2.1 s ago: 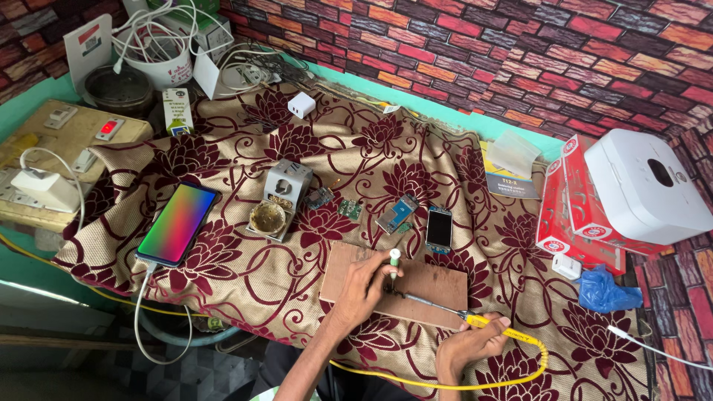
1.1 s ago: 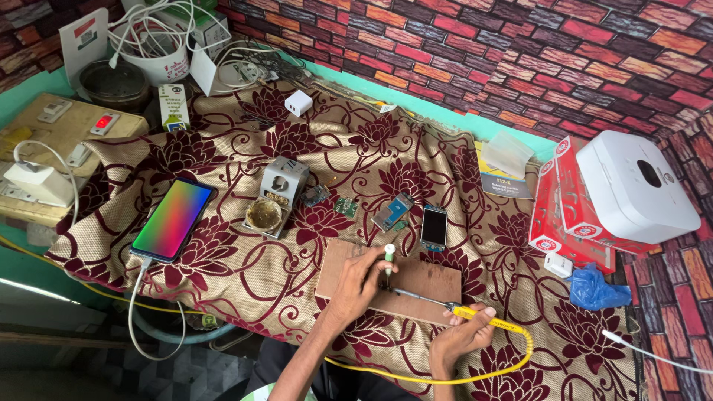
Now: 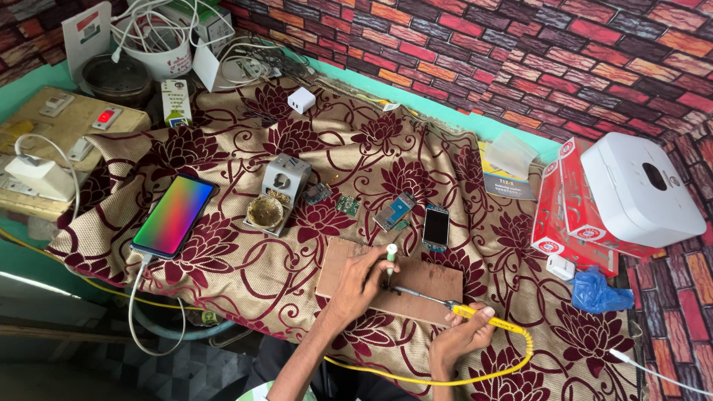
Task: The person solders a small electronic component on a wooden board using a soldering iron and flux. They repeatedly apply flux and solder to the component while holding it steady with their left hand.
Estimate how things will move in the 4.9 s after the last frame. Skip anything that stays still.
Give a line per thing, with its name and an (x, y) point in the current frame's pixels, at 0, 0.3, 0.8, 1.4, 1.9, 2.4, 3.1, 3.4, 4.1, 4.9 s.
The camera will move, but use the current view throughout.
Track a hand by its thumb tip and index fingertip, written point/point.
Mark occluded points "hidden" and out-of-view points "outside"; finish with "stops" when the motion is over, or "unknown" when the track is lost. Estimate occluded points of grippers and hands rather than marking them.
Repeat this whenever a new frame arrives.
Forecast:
yellow soldering iron: (460, 310) (461, 308) (462, 312) (465, 313) (470, 317) (465, 314) (461, 309) (472, 311) (471, 316) (479, 324)
left hand: (383, 263)/(396, 248) (383, 263)/(393, 245) (381, 264)/(393, 247) (380, 264)/(394, 244) (381, 263)/(392, 245) (378, 260)/(390, 251) (377, 253)/(386, 245) (381, 252)/(388, 246) (378, 252)/(387, 243) (374, 256)/(382, 252)
right hand: (491, 312)/(468, 309) (493, 310)/(470, 310) (494, 312)/(471, 313) (496, 314)/(471, 315) (503, 320)/(479, 321) (496, 313)/(474, 313) (490, 309)/(472, 306) (502, 315)/(478, 311) (507, 319)/(482, 317) (511, 330)/(487, 327)

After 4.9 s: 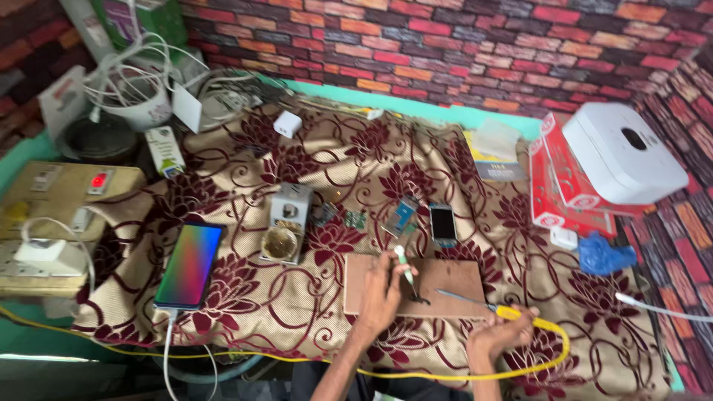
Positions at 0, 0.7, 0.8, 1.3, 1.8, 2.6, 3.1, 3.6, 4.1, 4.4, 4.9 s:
left hand: (396, 265)/(402, 260) (412, 270)/(416, 264) (414, 268)/(418, 263) (404, 264)/(405, 261) (398, 263)/(400, 259) (401, 262)/(401, 255) (412, 259)/(410, 251) (403, 253)/(404, 250) (401, 252)/(402, 249) (405, 256)/(407, 252) (407, 257)/(409, 249)
right hand: (537, 312)/(513, 313) (535, 315)/(511, 316) (535, 317)/(511, 318) (540, 316)/(515, 316) (541, 309)/(516, 312) (548, 311)/(523, 312) (553, 309)/(525, 309) (551, 305)/(527, 307) (546, 300)/(522, 302) stops

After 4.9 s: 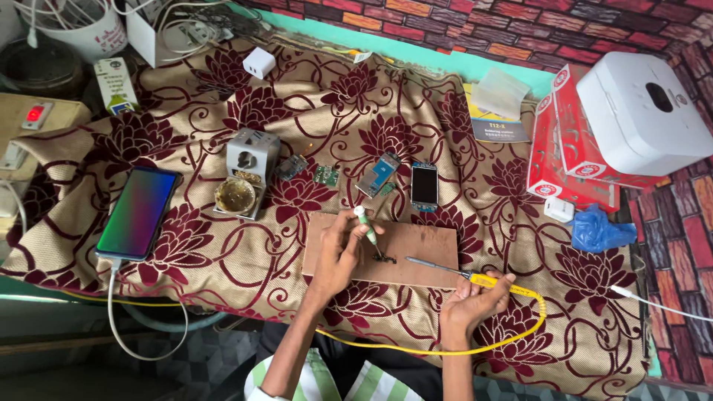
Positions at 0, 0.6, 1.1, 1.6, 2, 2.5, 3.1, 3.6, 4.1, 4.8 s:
left hand: (364, 224)/(368, 216) (365, 235)/(370, 222) stops
right hand: (515, 278)/(490, 278) (509, 276)/(484, 279) (507, 279)/(480, 283) (505, 274)/(480, 278) stops

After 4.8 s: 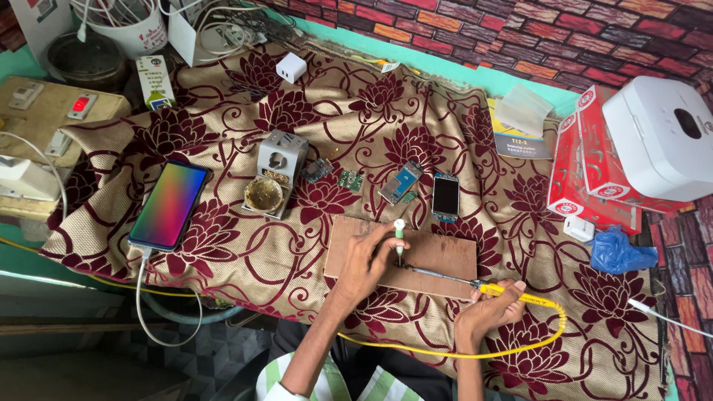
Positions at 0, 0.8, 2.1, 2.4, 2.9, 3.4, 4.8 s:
left hand: (394, 240)/(401, 224) (390, 239)/(398, 221) (392, 237)/(398, 221) (389, 238)/(398, 223) (392, 239)/(399, 223) (392, 240)/(398, 222) (388, 239)/(385, 223)

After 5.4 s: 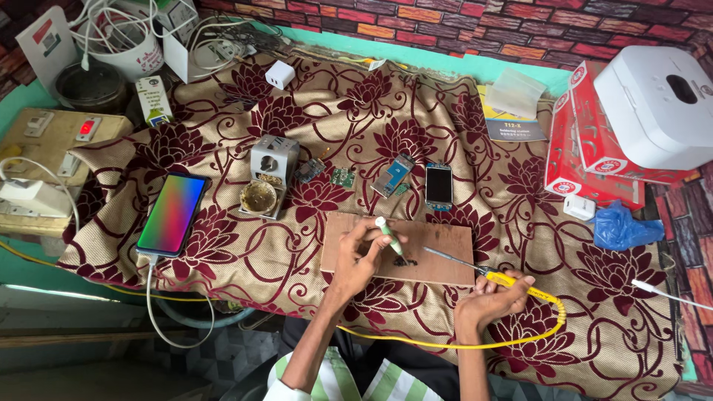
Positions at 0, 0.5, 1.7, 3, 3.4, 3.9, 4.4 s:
yellow soldering iron: (495, 276) (497, 277) (496, 278) (488, 278) (480, 273) stops
left hand: (388, 235)/(391, 225) (387, 234)/(383, 222) (384, 239)/(380, 230) (377, 235)/(375, 225) (378, 237)/(379, 223) stops
right hand: (534, 281)/(509, 278) (535, 281)/(513, 280) (535, 280)/(513, 279) (525, 279)/(498, 279) (519, 271)/(491, 275) (513, 268)/(491, 272) (512, 269)/(489, 273)

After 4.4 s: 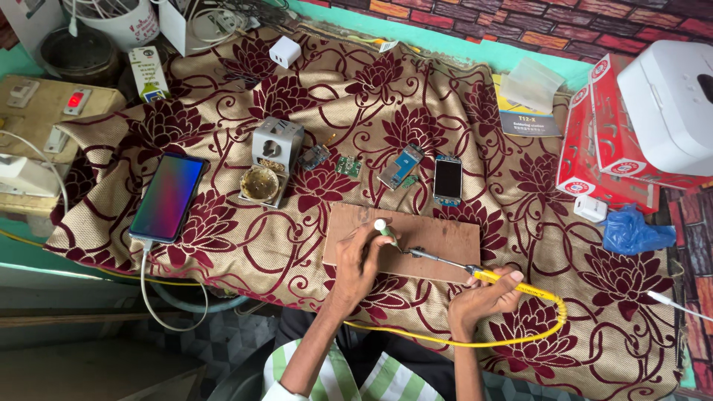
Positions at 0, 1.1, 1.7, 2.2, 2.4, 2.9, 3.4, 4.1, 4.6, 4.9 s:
yellow soldering iron: (482, 274) (496, 283) (498, 284) (498, 281) (498, 284) (496, 283) (496, 279) (504, 282) stops
green and white precision screwdriver: (388, 234) (386, 235) (385, 236) (386, 234) (385, 234) (385, 233) (386, 231) (368, 234) (390, 233) (391, 229)
left hand: (387, 236)/(389, 221) (382, 239)/(383, 227) (383, 239)/(385, 225) (383, 238)/(385, 224) (383, 239)/(384, 222) (385, 239)/(385, 223) (385, 238)/(385, 224) (364, 239)/(374, 224) (384, 235)/(388, 226) (384, 230)/(390, 221)
right hand: (521, 274)/(495, 276) (536, 285)/(510, 288) (526, 282)/(516, 285) (533, 284)/(514, 286) (538, 285)/(512, 288) (535, 285)/(510, 287) (538, 282)/(511, 284) stops

